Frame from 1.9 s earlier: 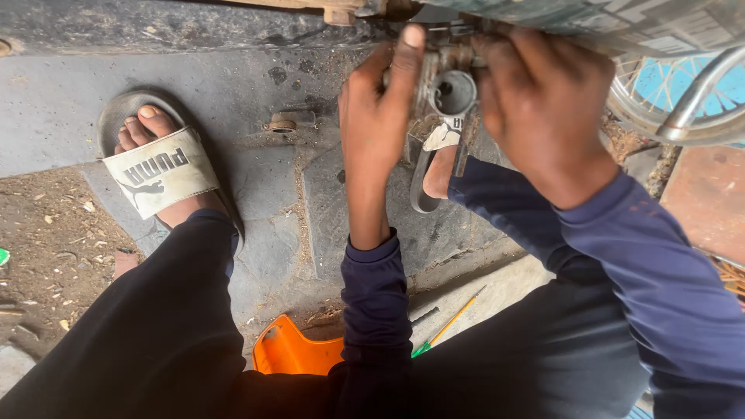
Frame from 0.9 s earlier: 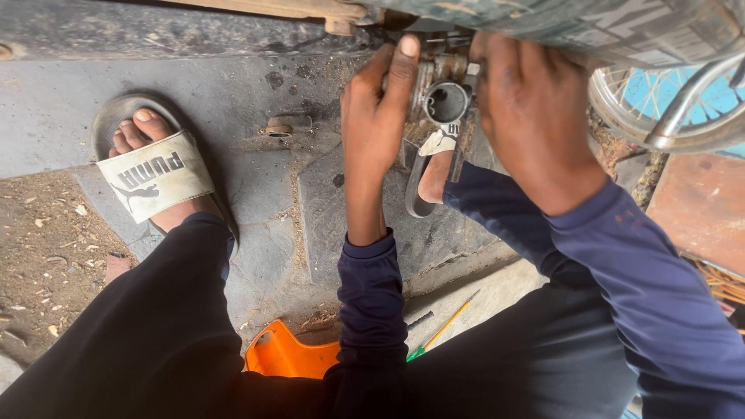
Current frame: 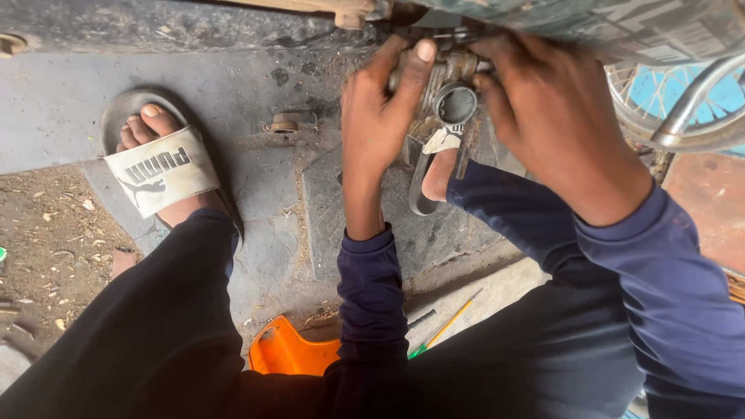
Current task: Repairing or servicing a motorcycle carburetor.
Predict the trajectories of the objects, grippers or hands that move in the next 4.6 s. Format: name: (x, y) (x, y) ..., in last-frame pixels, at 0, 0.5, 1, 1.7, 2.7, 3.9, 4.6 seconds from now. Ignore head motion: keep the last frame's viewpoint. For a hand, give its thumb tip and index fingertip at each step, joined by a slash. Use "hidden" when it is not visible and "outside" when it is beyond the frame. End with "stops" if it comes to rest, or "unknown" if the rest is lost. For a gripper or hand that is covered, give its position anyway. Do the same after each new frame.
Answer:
metal carburetor: (448, 88) (435, 81) (438, 82) (443, 88) (444, 78) (452, 84) (456, 76)
left hand: (429, 48)/(417, 62) (398, 36)/(408, 88) (401, 39)/(418, 62) (420, 46)/(423, 51) (402, 50)/(431, 87) (419, 47)/(433, 57) (414, 34)/(428, 28)
right hand: (485, 78)/(480, 47) (478, 74)/(483, 63) (479, 78)/(484, 59) (476, 79)/(470, 51) (514, 70)/(492, 41) (489, 83)/(489, 44) (497, 77)/(499, 38)

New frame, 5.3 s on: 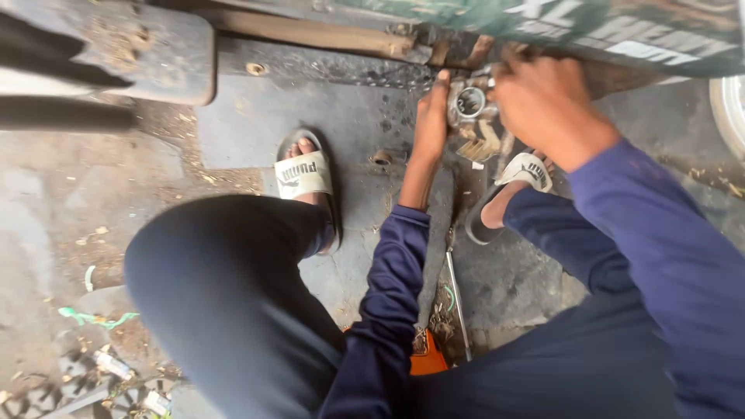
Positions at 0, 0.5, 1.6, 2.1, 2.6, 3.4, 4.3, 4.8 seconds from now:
metal carburetor: (469, 99) (462, 115) (452, 96) (448, 96) (455, 91) stops
left hand: (439, 77)/(461, 99) (431, 88)/(450, 120) (434, 65)/(442, 90) (426, 67)/(442, 102) (423, 71)/(410, 64) (423, 75)/(446, 104) (419, 70)/(440, 100) (436, 63)/(432, 64)
right hand: (506, 92)/(506, 73) (504, 105)/(490, 84) (485, 94)/(490, 90) (490, 104)/(488, 84) (493, 95)/(489, 77) (499, 96)/(495, 66) (490, 97)/(485, 79) (491, 98)/(490, 72)

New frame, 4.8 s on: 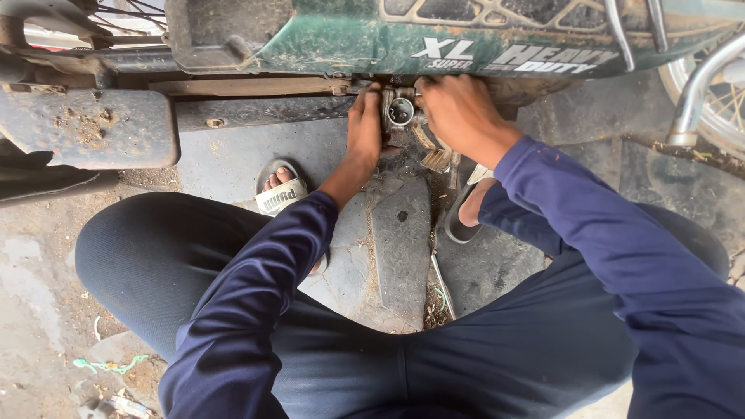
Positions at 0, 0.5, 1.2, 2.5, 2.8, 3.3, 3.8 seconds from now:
metal carburetor: (400, 111) (399, 110) (406, 115) (412, 100) (414, 95) (418, 83) (423, 73)
left hand: (372, 85)/(378, 86) (382, 84)/(398, 111) (375, 90)/(364, 98) (407, 76)/(382, 81) (408, 64)/(389, 77) (419, 58)/(381, 75) (421, 41)/(426, 62)

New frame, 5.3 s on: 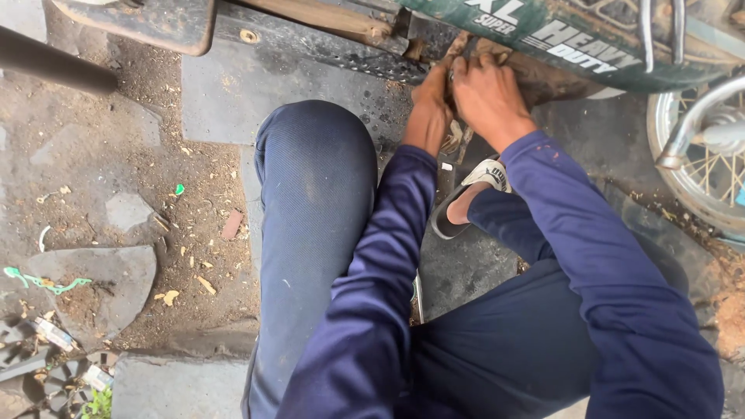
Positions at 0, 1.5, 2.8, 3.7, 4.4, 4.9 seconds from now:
metal carburetor: (451, 81) hidden (436, 102) (438, 117) (455, 102) (455, 101)
cable cap with spring: hidden hidden (464, 111) (484, 92) (504, 91) (500, 89)
left hand: (449, 54)/(451, 75) (440, 55)/(397, 76) (420, 65)/(427, 83) (420, 99)/(428, 104) (440, 86)/(445, 86) (447, 83)/(450, 82)
right hand: (465, 80)/(466, 59) (448, 96)/(449, 83) (463, 120)/(463, 103) (481, 101)/(482, 89) (496, 100)/(501, 84) (493, 98)/(497, 79)

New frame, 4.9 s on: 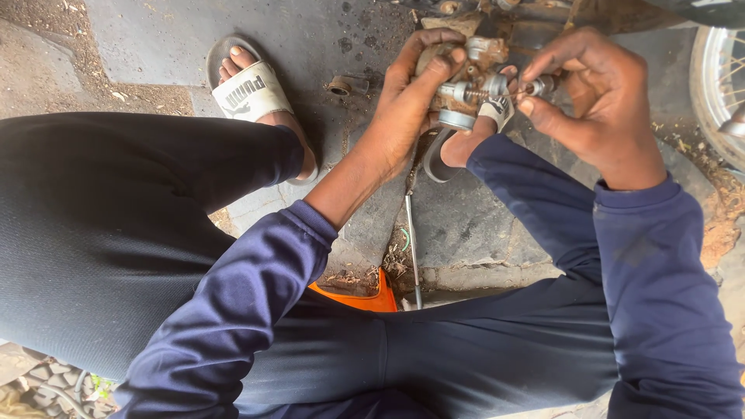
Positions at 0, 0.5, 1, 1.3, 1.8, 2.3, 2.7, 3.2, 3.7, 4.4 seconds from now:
metal carburetor: (463, 81) (456, 97) (451, 100) (448, 102) (442, 96) (440, 62) (465, 49) (482, 48) (446, 34) (415, 106)
cable cap with spring: (538, 87) (489, 108) (472, 99) (470, 99) (457, 108) (453, 89) hidden hidden hidden hidden
left hand: (453, 56)/(460, 42) (446, 52)/(465, 52) (439, 57)/(469, 83) (439, 60)/(465, 93) (445, 55)/(452, 55) (437, 27)/(434, 22) (449, 8)/(446, 9) outside/(483, 1) outside (409, 72)/(416, 63)
right hand: (523, 100)/(536, 70) (493, 114)/(498, 100) (496, 102)/(492, 95) (498, 100)/(495, 93) (470, 110)/(480, 102) (464, 101)/(477, 102) (466, 93)/(483, 94) (483, 95)/(486, 108) (467, 133)/(480, 113) (508, 201)/(520, 184)

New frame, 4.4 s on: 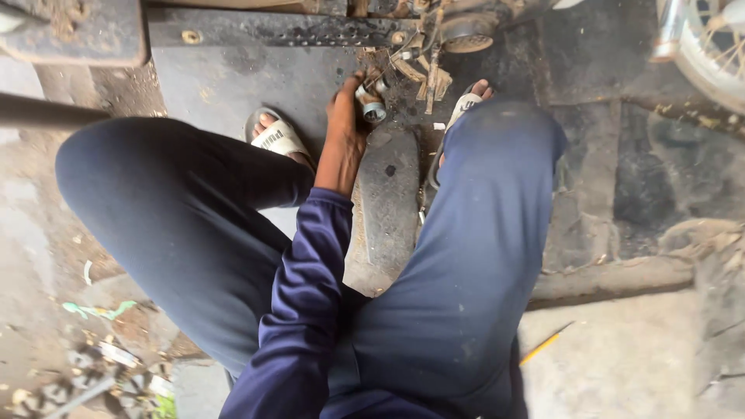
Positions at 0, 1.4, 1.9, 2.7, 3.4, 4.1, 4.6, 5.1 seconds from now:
metal carburetor: (371, 100) outside outside outside outside outside outside outside
silver pliers: hidden hidden hidden hidden (392, 117) (379, 55) (384, 46) (381, 44)
left hand: (356, 74)/(364, 70) outside outside outside outside outside outside outside
right hand: (484, 173)/(488, 153) (492, 248)/(505, 238) (586, 204)/(596, 198) outside (400, 162)/(380, 130) (398, 102)/(376, 88) (403, 90)/(387, 84) (399, 89)/(384, 82)

